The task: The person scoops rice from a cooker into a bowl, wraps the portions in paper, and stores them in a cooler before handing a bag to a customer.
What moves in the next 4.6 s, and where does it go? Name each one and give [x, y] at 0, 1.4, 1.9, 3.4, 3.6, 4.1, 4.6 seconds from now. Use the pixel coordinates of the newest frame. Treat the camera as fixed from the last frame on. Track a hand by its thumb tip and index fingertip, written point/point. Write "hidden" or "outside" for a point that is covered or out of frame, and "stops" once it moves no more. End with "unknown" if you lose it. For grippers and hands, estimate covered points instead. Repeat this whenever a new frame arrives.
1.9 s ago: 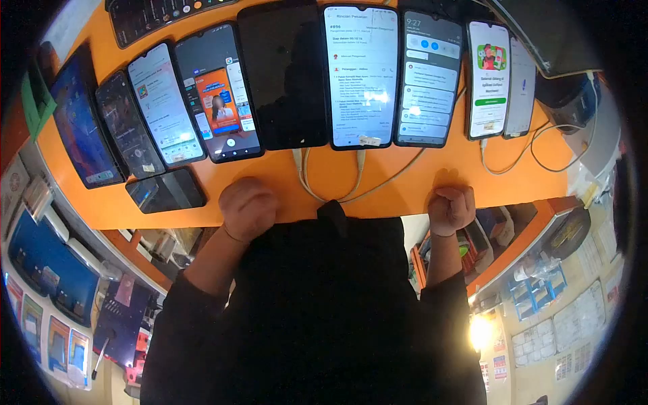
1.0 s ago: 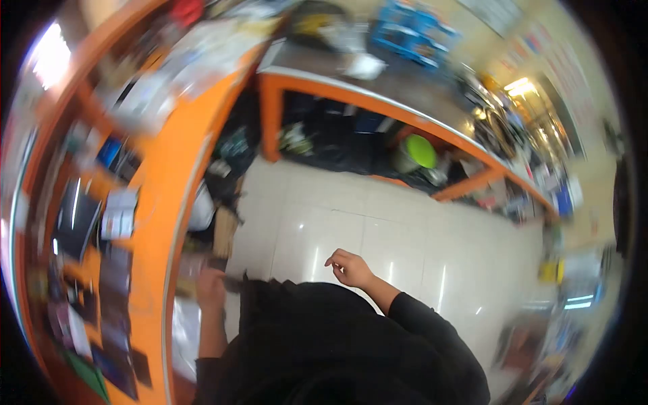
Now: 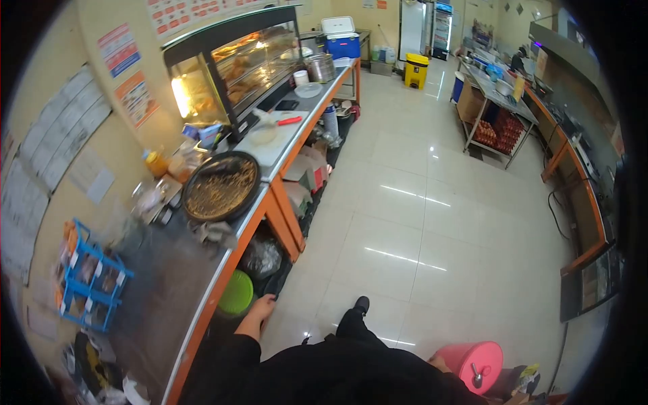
small plastic bowl in clear plastic wrap: hidden [328, 66] [328, 66] [330, 59] [326, 59] [326, 57] [325, 52]
white rice paddle: hidden hidden hidden [312, 49] [309, 48] [294, 45] [298, 39]
left hand: [275, 300]/[273, 296] [375, 78]/[377, 77] [350, 46]/[349, 45] [325, 57]/[325, 63] [321, 57]/[321, 63] [320, 55]/[321, 62] [320, 49]/[320, 56]
right hand: [423, 363]/[425, 362] [406, 117]/[403, 118] [351, 63]/[349, 62] [314, 49]/[312, 49] [311, 47]/[309, 48] [298, 44]/[294, 46] [301, 48]/[300, 50]

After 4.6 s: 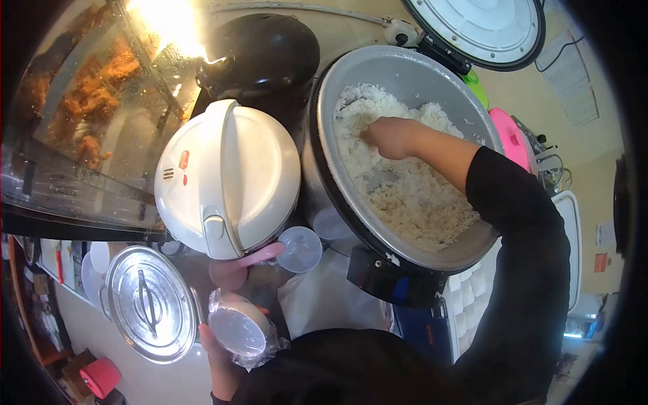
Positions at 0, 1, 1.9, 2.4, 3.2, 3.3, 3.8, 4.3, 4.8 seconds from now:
small plastic bowl in clear plastic wrap: [241, 329] [461, 173] [293, 165] [432, 165] [493, 195] [492, 193] [498, 212] [346, 334] [345, 307]
white rice paddle: [406, 111] [508, 128] [387, 195] [449, 180] [488, 185] [504, 158] [487, 195] hidden hidden
left hand: [193, 326]/[238, 298] [450, 145]/[435, 129] [152, 195]/[257, 134] [374, 157]/[409, 124] [485, 176]/[474, 138] [485, 172]/[469, 130] [487, 195]/[466, 135] [337, 341]/[327, 298] [339, 328]/[359, 313]
right hand: [383, 146]/[376, 145] [530, 150]/[502, 132] [408, 194]/[389, 196] [472, 186]/[449, 180] [499, 235]/[504, 186] [510, 208]/[521, 150] [506, 220]/[488, 194] [450, 393]/[449, 397] [365, 351]/[358, 347]

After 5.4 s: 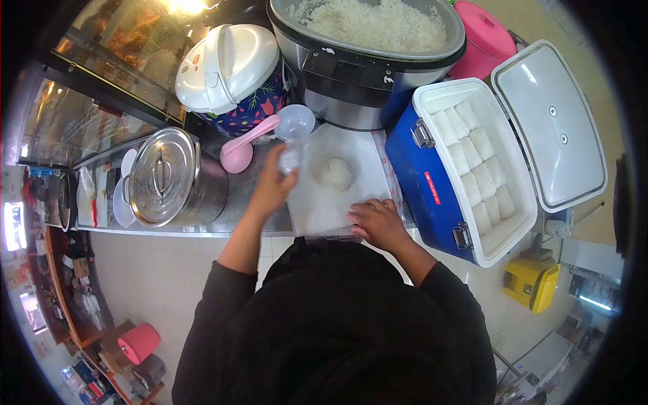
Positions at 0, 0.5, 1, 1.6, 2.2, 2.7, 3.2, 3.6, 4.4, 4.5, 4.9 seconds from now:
small plastic bowl in clear plastic wrap: [291, 160] [244, 179] stops
white paper rice wrapper: [337, 180] [332, 176] [329, 185] [329, 194] [334, 186] [332, 197] [334, 192] [334, 189] [315, 163] [318, 160] [345, 171]
left hand: [298, 173]/[285, 147] [326, 209]/[322, 185] [292, 221]/[300, 215] [323, 214]/[333, 201] [333, 191]/[324, 152] [298, 213]/[309, 203] [308, 197]/[310, 187] [311, 189]/[312, 182] [289, 143]/[314, 147] [284, 144]/[311, 143] [319, 170]/[344, 140]
right hand: [358, 228]/[354, 217] [354, 216]/[354, 212] [372, 219]/[369, 216] [367, 166]/[365, 158] [359, 175]/[350, 154] [369, 211]/[357, 206] [356, 202]/[359, 185] [353, 192]/[356, 183] [325, 200]/[342, 154] [318, 199]/[367, 142] [343, 210]/[404, 142]

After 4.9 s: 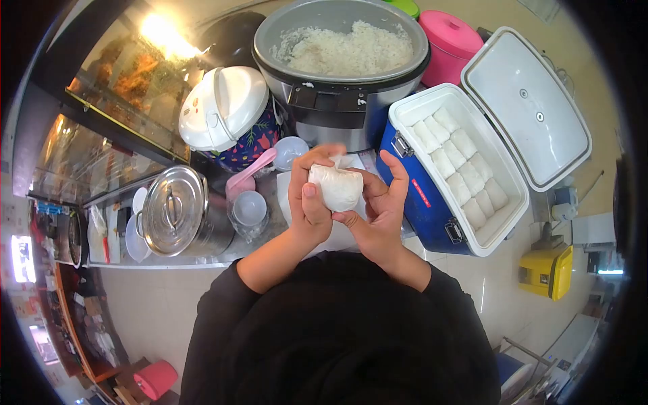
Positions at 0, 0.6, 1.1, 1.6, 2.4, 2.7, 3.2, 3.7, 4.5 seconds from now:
small plastic bowl in clear plastic wrap: [249, 210] [249, 210] [249, 210] [249, 210] [249, 210] [255, 209] [250, 193] [250, 197] [243, 180]
white rice paddle: hidden hidden [340, 80] [340, 80] [324, 88] [330, 86] [341, 38] [346, 57] [317, 56]
white paper rice wrapper: [336, 188] [386, 174] [451, 108] [448, 108] hidden hidden hidden hidden hidden
left hand: [306, 183]/[326, 159] [335, 208]/[328, 134] [218, 196]/[206, 168] [236, 206]/[224, 199] [251, 226]/[247, 218] [244, 210]/[246, 205] [223, 189]/[250, 182] [219, 195]/[247, 188] [209, 176]/[244, 171]
right hand: [332, 217]/[380, 153] [389, 198]/[396, 137] [451, 109]/[462, 91] [449, 113]/[461, 87] [326, 79]/[328, 84] [326, 83]/[329, 86] [355, 31]/[362, 30] [361, 50]/[363, 54] [331, 47]/[327, 53]

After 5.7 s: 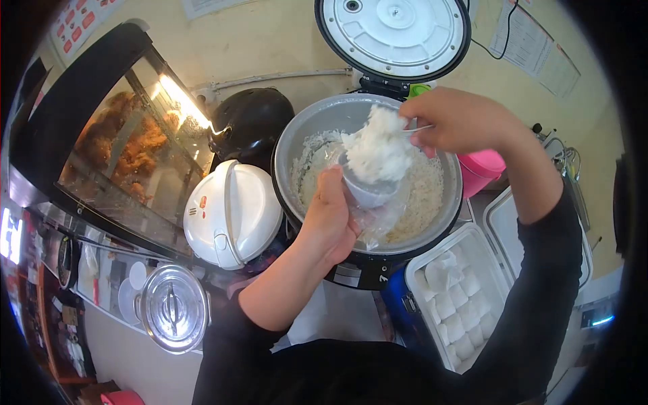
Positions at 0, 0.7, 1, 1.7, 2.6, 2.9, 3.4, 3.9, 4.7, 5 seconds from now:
small plastic bowl in clear plastic wrap: [371, 180] [237, 187] [228, 190] [281, 189] [375, 204] [357, 189] [347, 198] [305, 305] [343, 317] [340, 318]
white rice paddle: [399, 137] [362, 194] [353, 208] [392, 188] [386, 199] [419, 151] [376, 184] hidden hidden hidden
left hand: [335, 164]/[363, 161] [196, 193]/[222, 169] [185, 186]/[212, 163] [233, 190]/[271, 171] [337, 190]/[351, 162] [317, 173]/[338, 152] [297, 184]/[319, 156] [269, 297]/[296, 274] [345, 326]/[345, 304] [342, 336]/[353, 318]
right hand: [421, 134]/[409, 130] [360, 172]/[344, 180] [360, 195]/[344, 206] [412, 179]/[392, 175] [433, 252]/[397, 213] [452, 185]/[437, 149] [419, 207]/[385, 189] [384, 383]/[377, 384] [350, 362]/[343, 350] [349, 363]/[344, 351]

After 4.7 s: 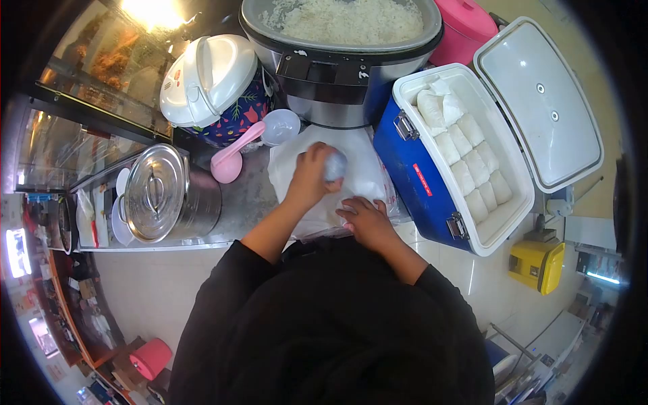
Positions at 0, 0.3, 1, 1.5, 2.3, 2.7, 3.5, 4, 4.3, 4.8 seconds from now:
small plastic bowl in clear plastic wrap: [333, 166] [331, 169] [249, 189] stops
left hand: [337, 180]/[334, 150] [336, 195]/[345, 168] [303, 227]/[307, 202] [289, 219]/[288, 221] [328, 208]/[339, 197] [330, 184]/[310, 144] [299, 204]/[307, 197] [309, 194]/[311, 187] [309, 186]/[309, 176] [307, 159]/[316, 161]
right hand: [349, 228]/[340, 213] [348, 229]/[340, 213] [350, 218]/[349, 214] [368, 217]/[367, 213] [353, 155]/[351, 145] [341, 150]/[350, 146] [361, 210]/[354, 201] [353, 198]/[358, 187] [352, 191]/[354, 178] [347, 186]/[342, 171]

